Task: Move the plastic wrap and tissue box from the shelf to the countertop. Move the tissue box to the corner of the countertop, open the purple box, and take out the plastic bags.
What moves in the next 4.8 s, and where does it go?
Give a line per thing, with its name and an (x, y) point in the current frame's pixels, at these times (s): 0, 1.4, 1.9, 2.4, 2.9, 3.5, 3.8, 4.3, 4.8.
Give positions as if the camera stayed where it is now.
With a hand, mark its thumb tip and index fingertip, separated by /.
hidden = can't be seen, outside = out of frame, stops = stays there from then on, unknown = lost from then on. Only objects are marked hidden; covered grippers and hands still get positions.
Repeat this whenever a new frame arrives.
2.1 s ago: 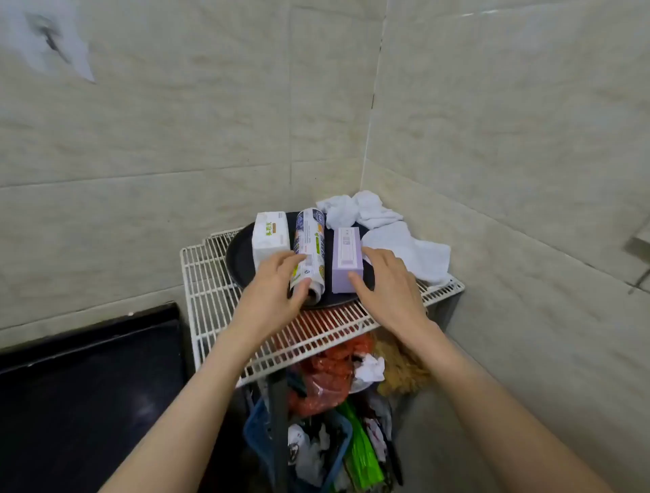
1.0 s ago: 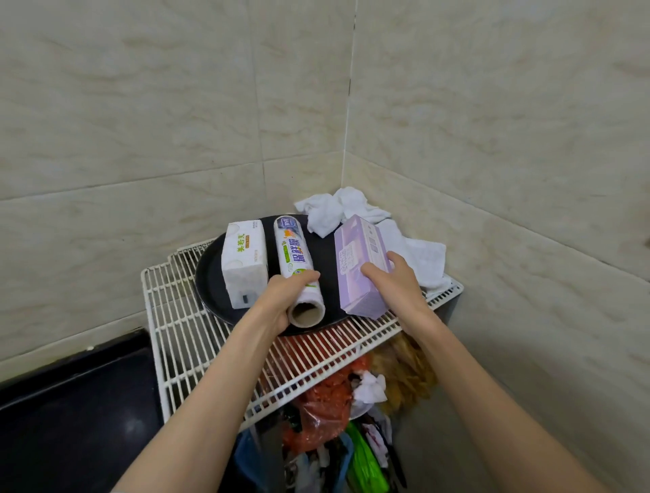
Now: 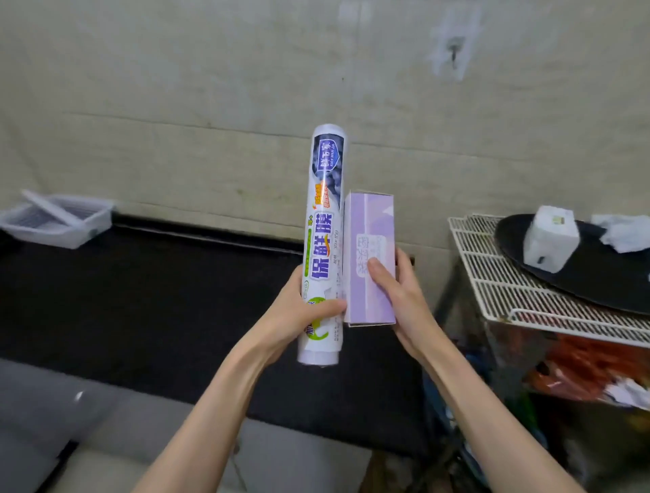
thick plastic wrap roll: (324, 245) outside outside outside outside stops
printed paper sleeve of plastic wrap: (324, 245) outside outside outside outside stops
purple cardboard box: (370, 258) outside outside outside stops
white rectangular tissue pack: (550, 239) (550, 239) (550, 239) (550, 239) (550, 239) (550, 239) (550, 239) (550, 239) (535, 236)
left hand: (349, 307)/(337, 268) outside outside outside outside (197, 226)/(214, 198) (320, 271)/(343, 239) (474, 258)/(485, 232) (493, 247)/(496, 226)
right hand: (368, 263)/(370, 243) outside outside outside outside/(21, 188) (218, 243)/(250, 224) (350, 301)/(391, 282) (517, 266)/(555, 255) (517, 232)/(562, 225)

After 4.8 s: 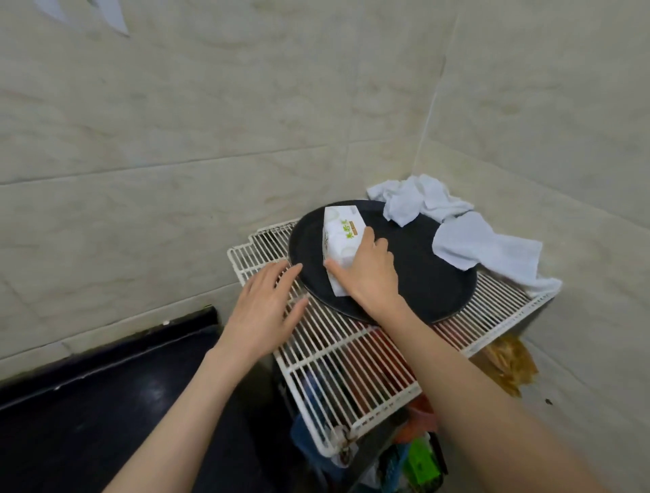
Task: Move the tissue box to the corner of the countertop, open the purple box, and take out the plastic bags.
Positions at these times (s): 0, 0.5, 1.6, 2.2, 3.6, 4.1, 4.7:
white rectangular tissue pack: (344, 247) (275, 257) hidden hidden hidden hidden hidden
left hand: (308, 298)/(298, 260) (262, 291)/(234, 213) unknown
right hand: (326, 258)/(366, 229) (279, 273)/(284, 197) unknown

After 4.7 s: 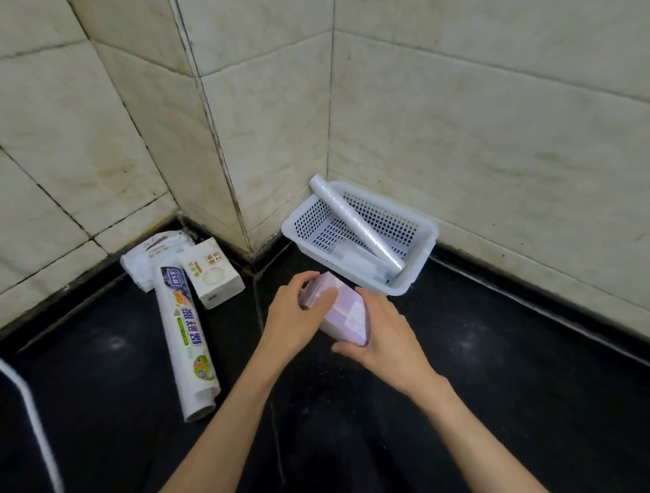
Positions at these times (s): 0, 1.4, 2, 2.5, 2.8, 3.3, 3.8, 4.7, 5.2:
purple cardboard box: (338, 310) (369, 349) (376, 349) (378, 343) (401, 361) (409, 370) (407, 375) (417, 380) (411, 385)
white bundle of plastic bags: hidden hidden hidden (375, 327) (372, 353) (367, 349) (361, 346) (356, 342) (344, 344)
left hand: (335, 289)/(322, 267) (317, 260)/(317, 252) (357, 313)/(362, 310) (358, 324)/(395, 312) (367, 353)/(403, 333) (380, 366)/(384, 364) (365, 352)/(371, 352) (361, 366)/(364, 334) (342, 345)/(350, 339)
right hand: (331, 347)/(347, 287) (371, 341)/(354, 308) (369, 357)/(375, 318) (378, 356)/(377, 307) (400, 365)/(379, 323) (407, 372)/(380, 336) (402, 366)/(376, 340) (406, 360)/(384, 347) (392, 367)/(376, 355)

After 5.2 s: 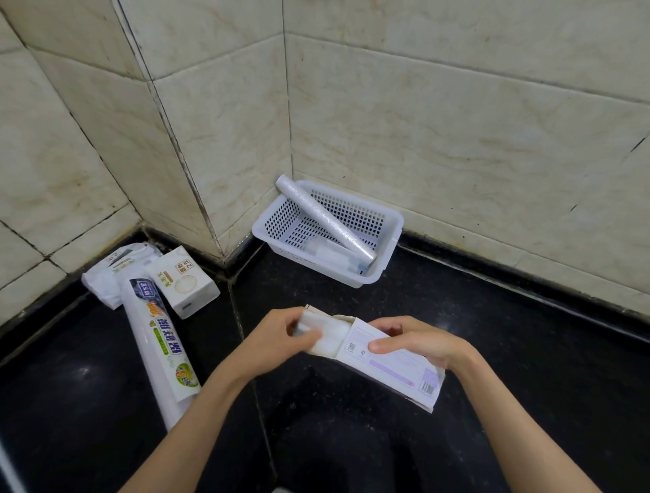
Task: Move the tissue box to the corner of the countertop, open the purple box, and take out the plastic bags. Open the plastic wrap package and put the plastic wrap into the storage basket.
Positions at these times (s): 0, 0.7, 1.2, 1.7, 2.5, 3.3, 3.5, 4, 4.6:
thick plastic wrap roll: (156, 348) (156, 348) (156, 348) (156, 348) (156, 348) (210, 379) (232, 383) (250, 389) (244, 377)
printed paper sleeve of plastic wrap: (165, 340) (165, 340) (165, 340) (165, 340) (165, 340) (214, 373) (233, 379) (261, 371) (275, 362)
purple cardboard box: (388, 362) (370, 357) (376, 363) stops
white bundle of plastic bags: (322, 331) (292, 316) (323, 300) (333, 248) (334, 256) stops
left hand: (320, 333)/(327, 326) (263, 312)/(267, 304) (303, 276)/(306, 271) (297, 240)/(294, 233) (207, 313)/(200, 295) (229, 395)/(201, 386) (254, 399)/(234, 389) (244, 376)/(241, 389) (244, 369)/(242, 374)
right hand: (369, 346)/(353, 339) (356, 369)/(370, 333) (334, 302)/(332, 300) (344, 243)/(342, 243) (273, 302)/(269, 283) (222, 350)/(245, 342) (229, 378)/(237, 382) (265, 370)/(264, 373) (288, 377)/(286, 362)

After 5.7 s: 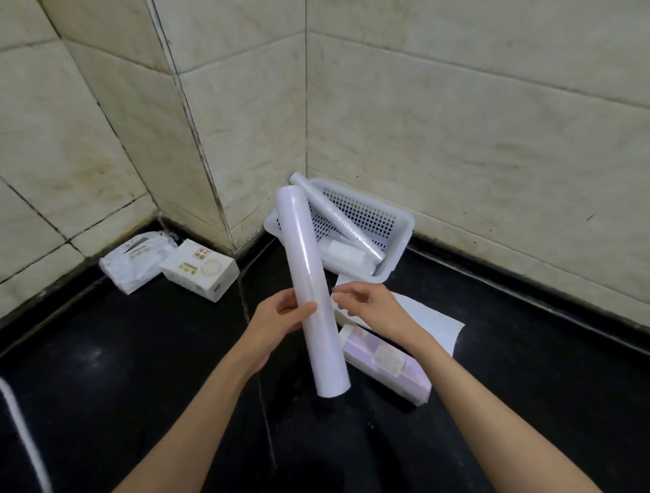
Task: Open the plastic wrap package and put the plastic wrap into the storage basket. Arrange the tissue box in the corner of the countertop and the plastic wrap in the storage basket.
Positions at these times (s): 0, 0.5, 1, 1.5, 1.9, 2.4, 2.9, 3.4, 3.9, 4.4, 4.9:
thick plastic wrap roll: (313, 291) (321, 204) (332, 213) (329, 213) (332, 213) (334, 213) (341, 215) stops
white rectangular tissue pack: (200, 269) (200, 269) (200, 269) (200, 269) (200, 269) (200, 269) (200, 269) (195, 268) (137, 243) (136, 241) (141, 246)
left hand: (316, 304)/(312, 288) (321, 222)/(324, 210) (317, 245)/(318, 244) (318, 247)/(319, 246) (317, 248)/(319, 246) (317, 248)/(319, 245) (241, 285)/(245, 271) (182, 327)/(153, 304) (182, 327)/(153, 303) (181, 329)/(154, 305) (169, 326)/(152, 306)
right hand: (333, 295)/(328, 292) (336, 227)/(340, 209) (337, 227)/(345, 216) (338, 233)/(346, 212) (345, 229)/(353, 213) (351, 227)/(354, 217) (264, 232)/(269, 220) (188, 287)/(198, 246) (139, 255)/(126, 217) (147, 235)/(128, 228) (144, 253)/(127, 228)

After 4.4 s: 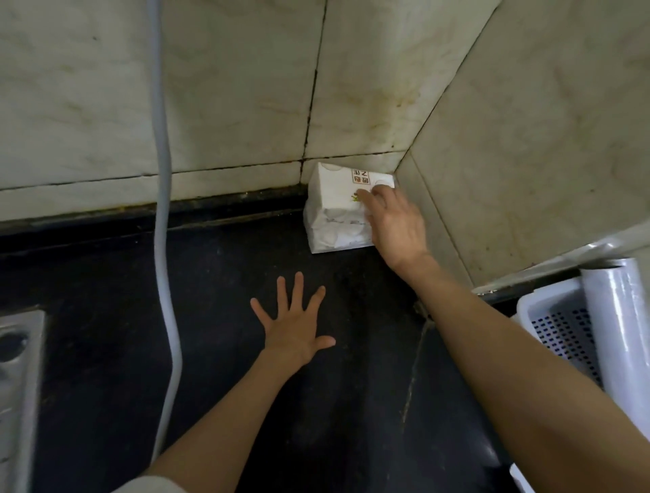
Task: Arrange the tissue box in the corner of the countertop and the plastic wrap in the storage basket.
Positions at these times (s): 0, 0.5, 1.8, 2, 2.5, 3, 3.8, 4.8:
thick plastic wrap roll: (625, 351) (625, 351) (626, 374) (629, 373) outside outside stops
thin plastic wrap roll: (643, 320) (643, 320) (644, 354) outside outside (627, 347) stops
clear zip bags with blue strip: hidden hidden hidden hidden (630, 416) (606, 397) (591, 360) (581, 368)
left hand: (332, 338)/(322, 284) (326, 332)/(321, 285) (602, 365)/(625, 355) (602, 373)/(631, 352) (594, 337)/(607, 326) (574, 358)/(571, 343) (581, 323)/(568, 316) (570, 403)/(585, 401)
right hand: (380, 213)/(365, 189) (374, 247)/(377, 202) (638, 392)/(646, 405) outside outside (630, 395)/outside stops

